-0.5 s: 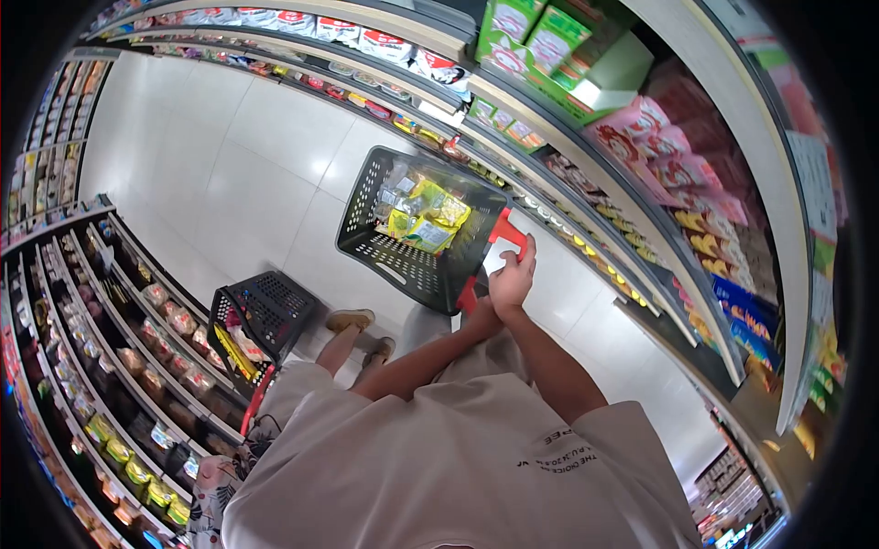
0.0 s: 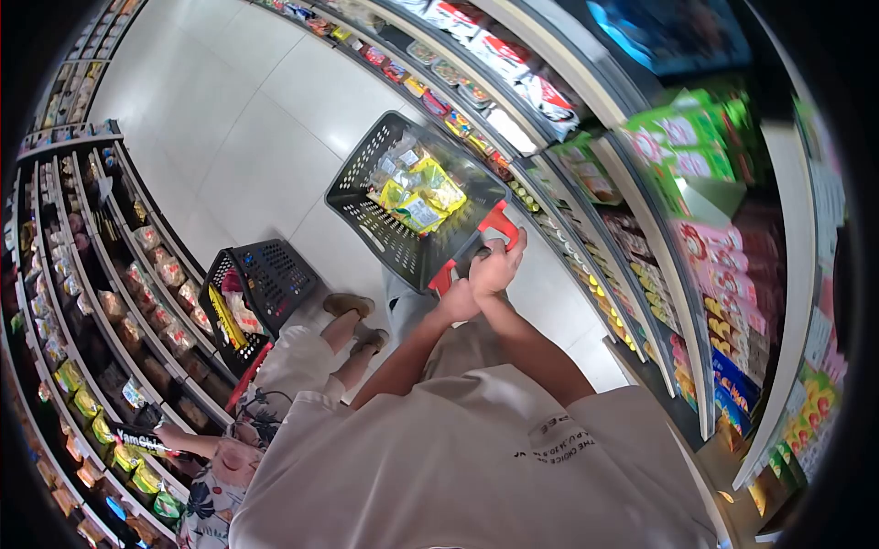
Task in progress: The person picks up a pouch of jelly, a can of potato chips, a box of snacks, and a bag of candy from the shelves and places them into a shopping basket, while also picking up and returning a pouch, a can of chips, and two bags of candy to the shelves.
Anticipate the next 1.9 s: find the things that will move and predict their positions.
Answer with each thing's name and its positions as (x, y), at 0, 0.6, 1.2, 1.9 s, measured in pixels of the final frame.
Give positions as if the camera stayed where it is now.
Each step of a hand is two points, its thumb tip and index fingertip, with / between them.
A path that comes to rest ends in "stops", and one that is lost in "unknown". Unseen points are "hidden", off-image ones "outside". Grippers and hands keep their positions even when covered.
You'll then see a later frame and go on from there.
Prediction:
black shopping basket with red handle: (416, 203) (328, 140) (285, 89) (324, 131)
left hand: (488, 300)/(486, 291) (394, 220)/(388, 213) (303, 150)/(303, 153) (280, 144)/(271, 150)
right hand: (487, 255)/(489, 245) (401, 177)/(403, 169) (334, 134)/(346, 126) (335, 99)/(337, 92)

